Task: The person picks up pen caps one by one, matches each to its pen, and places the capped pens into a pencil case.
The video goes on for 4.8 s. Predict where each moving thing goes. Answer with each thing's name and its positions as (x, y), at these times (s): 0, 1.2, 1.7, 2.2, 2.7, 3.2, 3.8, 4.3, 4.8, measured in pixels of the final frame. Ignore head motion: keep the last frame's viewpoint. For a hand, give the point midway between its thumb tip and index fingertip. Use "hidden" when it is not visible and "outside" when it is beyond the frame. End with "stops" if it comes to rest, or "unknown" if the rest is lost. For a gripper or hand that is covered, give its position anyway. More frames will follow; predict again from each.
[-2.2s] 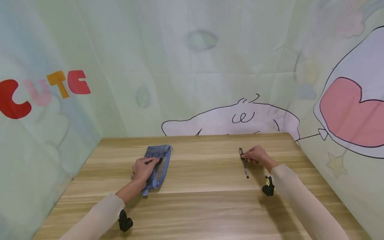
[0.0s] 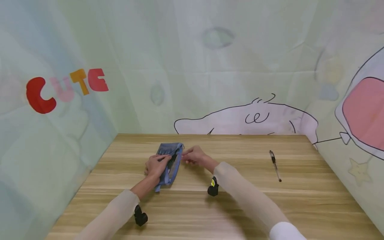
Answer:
black capped pen: (275, 165) (275, 165) (276, 165) (266, 164) (228, 159) (196, 158) (186, 160) (178, 161) (176, 164)
right hand: (175, 156) (261, 147) (265, 156) (258, 155) (221, 149) (190, 147) (182, 149) (174, 152) (174, 156)

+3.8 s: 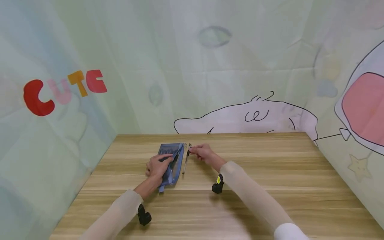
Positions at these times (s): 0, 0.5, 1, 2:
black capped pen: (187, 159) (178, 161) (177, 164) hidden
right hand: (182, 149) (174, 152) (174, 156) (168, 159)

